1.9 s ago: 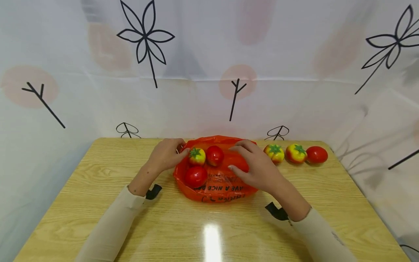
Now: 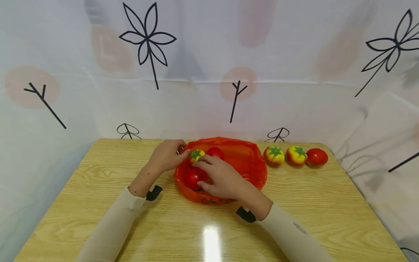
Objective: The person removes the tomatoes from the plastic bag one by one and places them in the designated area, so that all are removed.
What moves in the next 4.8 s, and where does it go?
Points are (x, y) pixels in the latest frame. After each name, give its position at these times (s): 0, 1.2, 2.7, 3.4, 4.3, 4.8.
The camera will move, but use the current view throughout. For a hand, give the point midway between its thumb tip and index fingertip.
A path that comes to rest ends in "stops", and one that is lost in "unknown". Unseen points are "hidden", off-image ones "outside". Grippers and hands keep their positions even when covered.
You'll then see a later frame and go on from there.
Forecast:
red tomato: (195, 178) (200, 181) (221, 173) (233, 172) (248, 174) (259, 174)
right hand: (201, 177) (203, 183) (224, 176) (236, 176) (253, 177) (264, 176)

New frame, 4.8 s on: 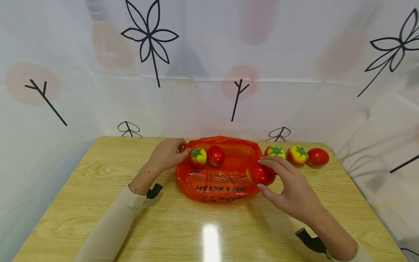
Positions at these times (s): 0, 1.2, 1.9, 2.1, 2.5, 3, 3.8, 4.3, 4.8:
red tomato: (261, 173) (284, 170) (281, 171) (281, 171) (280, 173) stops
right hand: (265, 176) (288, 174) (285, 174) (285, 174) (284, 175) (282, 176) (284, 175) (279, 168) (266, 162)

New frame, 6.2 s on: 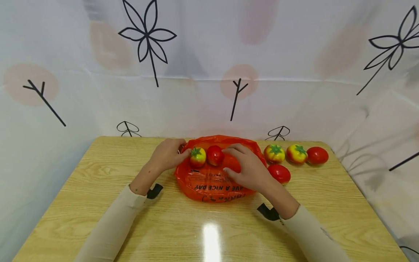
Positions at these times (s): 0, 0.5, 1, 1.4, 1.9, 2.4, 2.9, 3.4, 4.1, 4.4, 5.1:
red tomato: (215, 155) (215, 155) (214, 156) (215, 157) (219, 162) (220, 164) (222, 165) (226, 167) (236, 167) (240, 167) (260, 168)
right hand: (229, 161) (223, 159) (218, 159) (218, 160) (219, 162) (221, 165) (223, 165) (228, 168) (238, 168) (242, 168) (261, 169)

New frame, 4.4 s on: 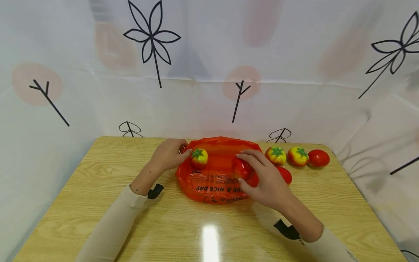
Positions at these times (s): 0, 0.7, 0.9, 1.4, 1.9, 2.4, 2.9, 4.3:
red tomato: (242, 168) (261, 170) (269, 170) (278, 169) (287, 170) (298, 171) (305, 172) (305, 177)
right hand: (244, 169) (263, 171) (270, 171) (281, 171) (291, 172) (301, 174) (309, 173) (308, 178)

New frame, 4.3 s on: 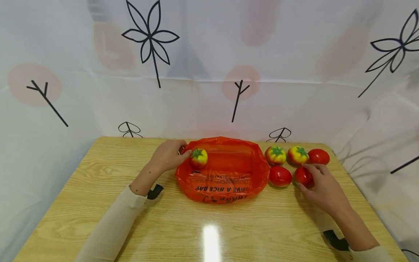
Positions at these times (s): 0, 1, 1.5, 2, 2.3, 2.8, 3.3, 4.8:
right hand: (308, 177) (299, 170) (282, 168) (266, 164) (258, 162) (246, 161) (232, 163) (202, 164)

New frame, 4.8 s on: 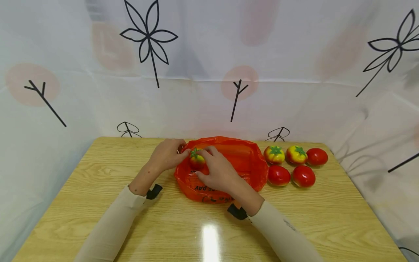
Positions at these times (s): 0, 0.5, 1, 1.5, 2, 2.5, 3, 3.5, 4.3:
yellow-red tomato with green top: (197, 158) (196, 158) (196, 159) (198, 161) (200, 164) (203, 166) (205, 168) (214, 170) (240, 167)
right hand: (201, 164) (197, 161) (198, 162) (200, 165) (201, 168) (204, 170) (205, 172) (214, 173) (242, 172)

